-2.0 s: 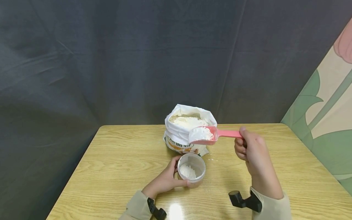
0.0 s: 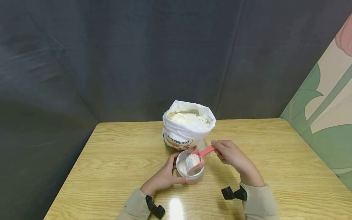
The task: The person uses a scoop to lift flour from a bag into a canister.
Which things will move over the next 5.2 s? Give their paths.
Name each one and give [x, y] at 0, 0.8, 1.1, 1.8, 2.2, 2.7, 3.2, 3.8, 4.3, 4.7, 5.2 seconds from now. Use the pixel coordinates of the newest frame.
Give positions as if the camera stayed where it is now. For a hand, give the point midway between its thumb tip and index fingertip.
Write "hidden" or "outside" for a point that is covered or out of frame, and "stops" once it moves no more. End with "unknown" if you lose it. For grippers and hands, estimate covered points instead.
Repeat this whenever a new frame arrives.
pink plastic scoop: [199, 158] [197, 160] [196, 161] [196, 158] [197, 156] [198, 155] [200, 155] [201, 155] [206, 152] [207, 147] [215, 133]
right hand: [218, 148] [208, 151] [208, 151] [204, 153] [207, 153] [209, 152] [213, 151] [220, 148] [227, 145] [237, 142] [251, 135]

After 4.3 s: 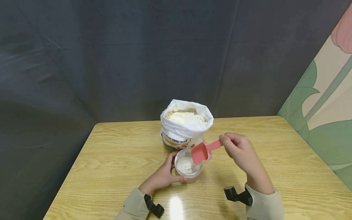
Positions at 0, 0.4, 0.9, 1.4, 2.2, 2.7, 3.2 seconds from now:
pink plastic scoop: [204, 151] [205, 146] [212, 131] [213, 122] [209, 122] [205, 120] [203, 118]
right hand: [225, 143] [234, 140] [248, 133] [246, 130] [234, 132] [226, 125] [220, 121]

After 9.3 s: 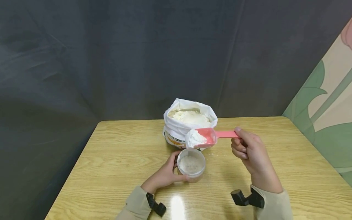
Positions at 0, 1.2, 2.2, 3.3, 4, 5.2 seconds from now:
pink plastic scoop: [209, 137] [206, 146] [199, 156] [197, 158] [201, 154] [204, 152]
right hand: [240, 136] [233, 140] [219, 147] [213, 152] [218, 149] [221, 148]

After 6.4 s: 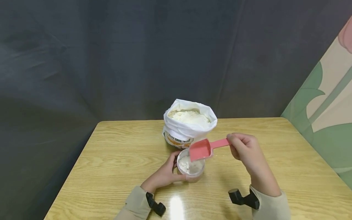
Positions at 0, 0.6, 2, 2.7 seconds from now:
pink plastic scoop: [206, 148] [217, 133] [209, 117] hidden
right hand: [236, 143] [251, 129] [224, 114] unknown

